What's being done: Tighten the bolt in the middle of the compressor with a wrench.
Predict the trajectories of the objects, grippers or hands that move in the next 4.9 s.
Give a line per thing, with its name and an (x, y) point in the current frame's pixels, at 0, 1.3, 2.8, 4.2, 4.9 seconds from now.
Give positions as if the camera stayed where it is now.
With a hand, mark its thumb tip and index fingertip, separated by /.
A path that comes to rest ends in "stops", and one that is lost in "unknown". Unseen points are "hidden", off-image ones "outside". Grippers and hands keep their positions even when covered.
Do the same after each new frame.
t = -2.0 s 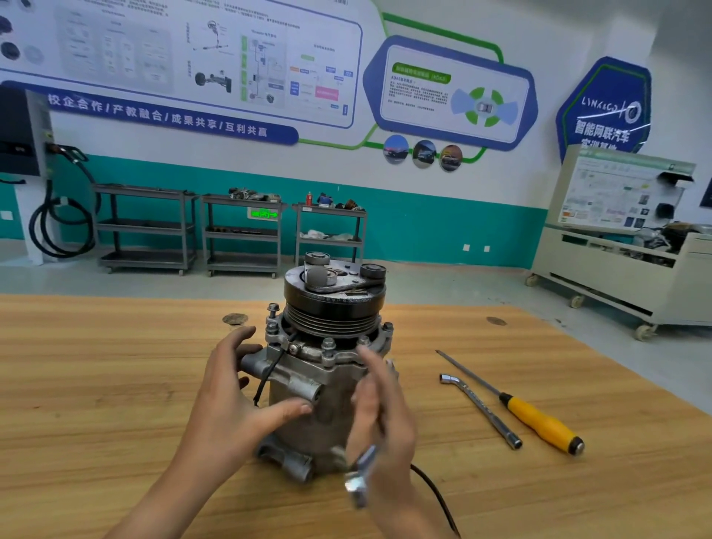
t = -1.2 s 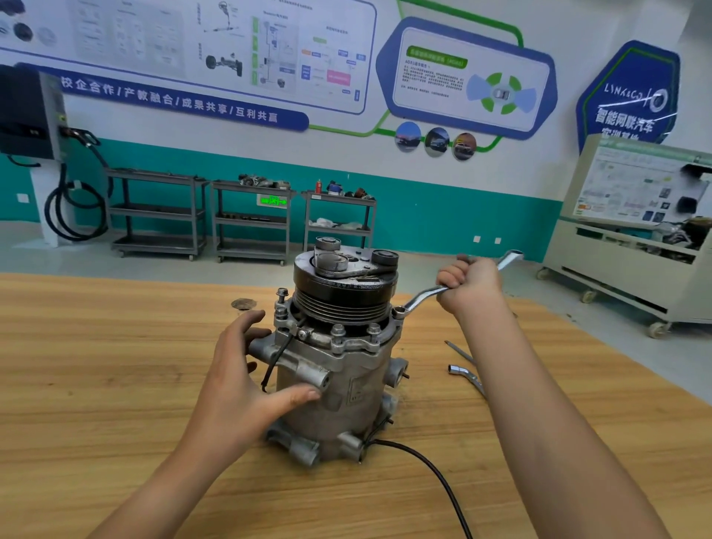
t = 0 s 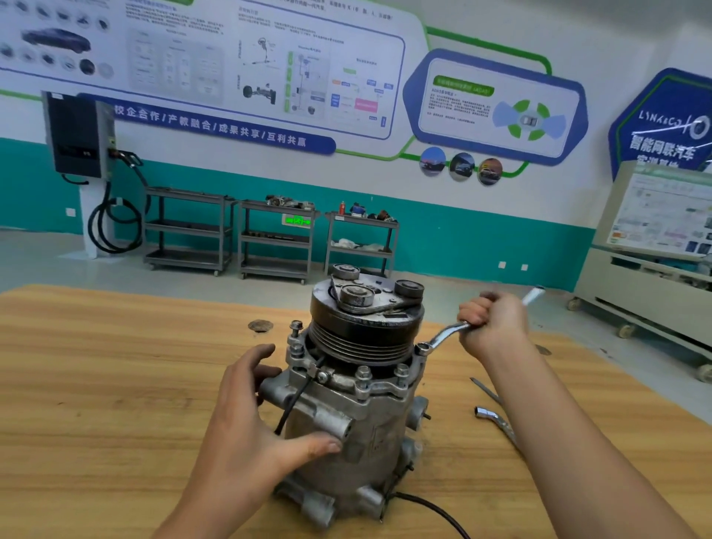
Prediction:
silver offset ring wrench: (482, 317) (448, 380) (466, 309) (399, 388) (472, 306)
right hand: (476, 298)/(488, 301) (421, 313)/(417, 279) (461, 279)/(464, 285) (394, 321)/(388, 287) (497, 262)/(474, 272)

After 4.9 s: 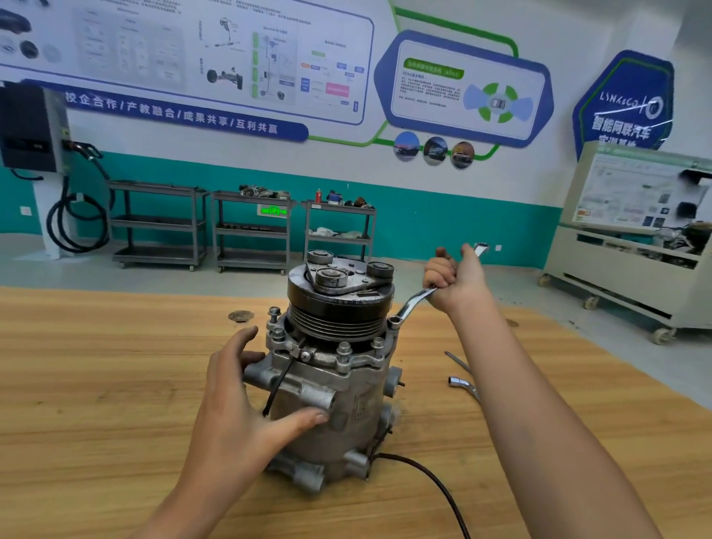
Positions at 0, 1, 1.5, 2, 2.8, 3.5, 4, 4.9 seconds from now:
silver offset ring wrench: (441, 283) (492, 321) (381, 371) (505, 258) (445, 295) (396, 424) (523, 299) (459, 305)
left hand: (325, 430)/(263, 323) (331, 426)/(264, 325) (329, 422)/(261, 324) (328, 426)/(258, 317) (338, 435)/(264, 322) (341, 416)/(273, 345) (320, 415)/(269, 327) (326, 427)/(275, 315)
right hand: (463, 241)/(441, 251) (524, 292)/(489, 293) (379, 318)/(358, 298) (559, 204)/(506, 213) (449, 270)/(452, 278) (391, 348)/(329, 372) (573, 257)/(540, 266) (472, 288)/(472, 286)

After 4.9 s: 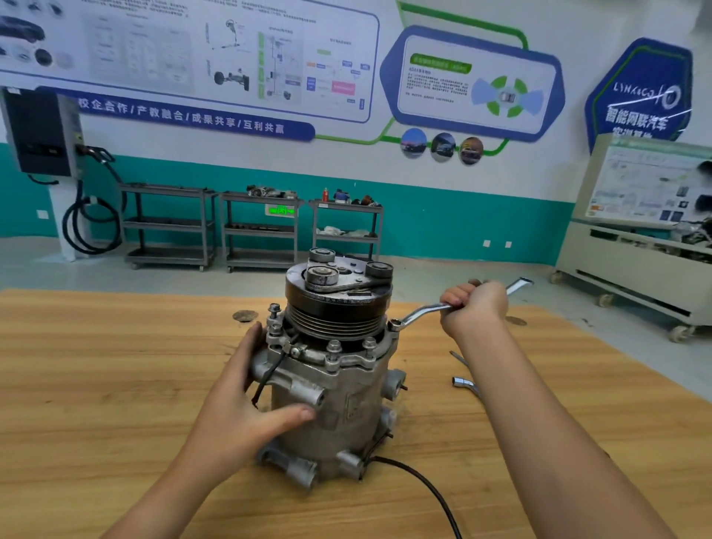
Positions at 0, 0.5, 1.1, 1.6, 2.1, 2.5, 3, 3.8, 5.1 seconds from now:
silver offset ring wrench: (461, 304) (498, 332) (356, 369) (497, 269) (424, 308) (474, 262) (438, 287) (488, 310) (475, 275)
metal compressor with black pulley and cable: (332, 365) (328, 367) (316, 369) (325, 367) stops
left hand: (321, 429)/(272, 316) (322, 429)/(273, 323) (322, 422)/(272, 321) (322, 425)/(255, 317) (328, 422)/(262, 323) (328, 425)/(262, 323) (324, 423)/(264, 322) (318, 421)/(270, 344) (328, 424)/(270, 344)
right hand: (475, 287)/(473, 285) (532, 303)/(492, 308) (345, 320)/(328, 303) (515, 237)/(507, 238) (418, 274)/(410, 283) (528, 208)/(478, 234) (448, 253)/(446, 267) (544, 298)/(494, 301) (489, 244)/(497, 257)

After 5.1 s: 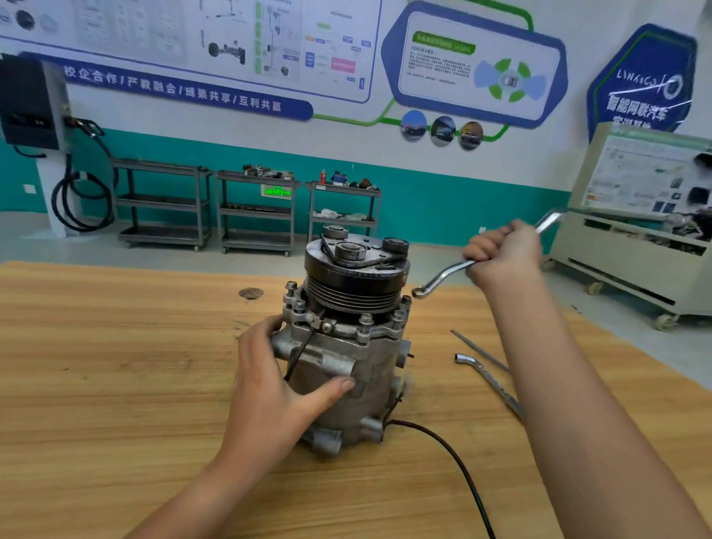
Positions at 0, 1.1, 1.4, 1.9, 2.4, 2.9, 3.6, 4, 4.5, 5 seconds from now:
silver offset ring wrench: (486, 253) (461, 270) (482, 278) (518, 328) (444, 346) (470, 294) (493, 257) (509, 277) (459, 266) (426, 268)
left hand: (351, 388)/(291, 314) (348, 387)/(300, 305) (345, 383)/(294, 306) (344, 383)/(295, 310) (341, 382)/(292, 312) (347, 365)/(303, 318) (332, 355)/(296, 302) (331, 363)/(303, 319) (318, 358)/(305, 319) (315, 356)/(304, 317)
right hand: (501, 223)/(510, 235) (475, 244)/(477, 255) (498, 254)/(500, 268) (541, 298)/(511, 323) (437, 312)/(412, 325) (464, 262)/(436, 290) (507, 234)/(500, 248) (530, 250)/(539, 271) (462, 234)/(481, 251) (420, 237)/(446, 250)

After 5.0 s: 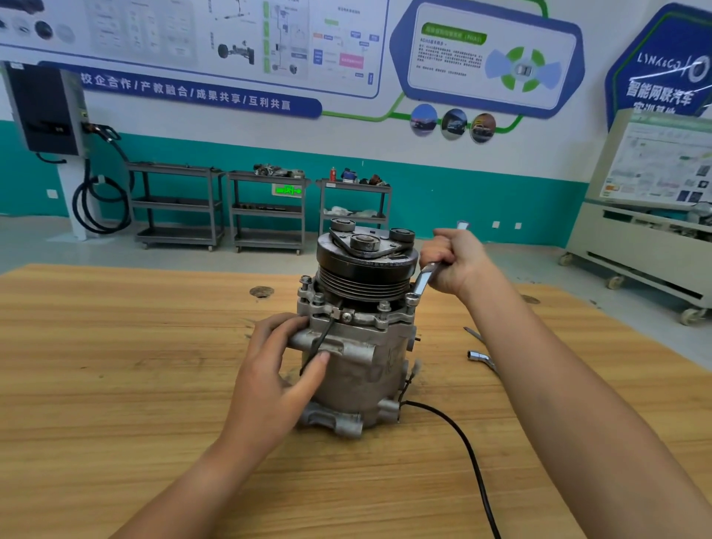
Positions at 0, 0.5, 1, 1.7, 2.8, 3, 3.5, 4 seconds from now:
silver offset ring wrench: (436, 264) (535, 341) (417, 397) (504, 241) (532, 343) (500, 364) (326, 324) (503, 242)
left hand: (324, 355)/(312, 316) (325, 362)/(311, 310) (328, 356)/(315, 310) (328, 359)/(316, 312) (333, 367)/(312, 308) (333, 367)/(310, 307) (340, 360)/(337, 304) (338, 364)/(313, 309)
right hand: (430, 232)/(457, 245) (547, 296)/(516, 314) (393, 301)/(360, 286) (581, 192)/(508, 206) (559, 301)/(540, 294) (511, 301)/(488, 280) (304, 283)/(311, 308) (534, 196)/(511, 223)

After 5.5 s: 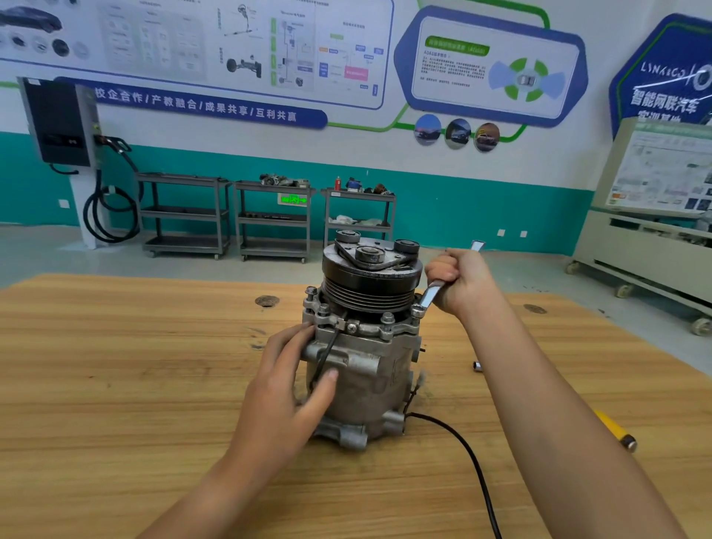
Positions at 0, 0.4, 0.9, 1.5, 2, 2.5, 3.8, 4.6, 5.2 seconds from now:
silver offset ring wrench: (447, 278) (537, 341) (518, 267) (467, 258) (484, 287) (525, 306) (326, 320) (443, 265) (505, 304)
left hand: (336, 370)/(320, 320) (343, 376)/(317, 323) (347, 380)/(320, 324) (375, 373)/(304, 292) (352, 372)/(299, 278) (357, 378)/(308, 280) (352, 332)/(332, 300) (359, 372)/(308, 290) (362, 372)/(307, 291)
right hand: (439, 249)/(457, 260) (543, 303)/(526, 318) (581, 226)/(519, 230) (502, 224)/(465, 229) (490, 269)/(489, 266) (521, 284)/(535, 272) (312, 277)/(311, 252) (448, 219)/(441, 236) (509, 265)/(507, 280)

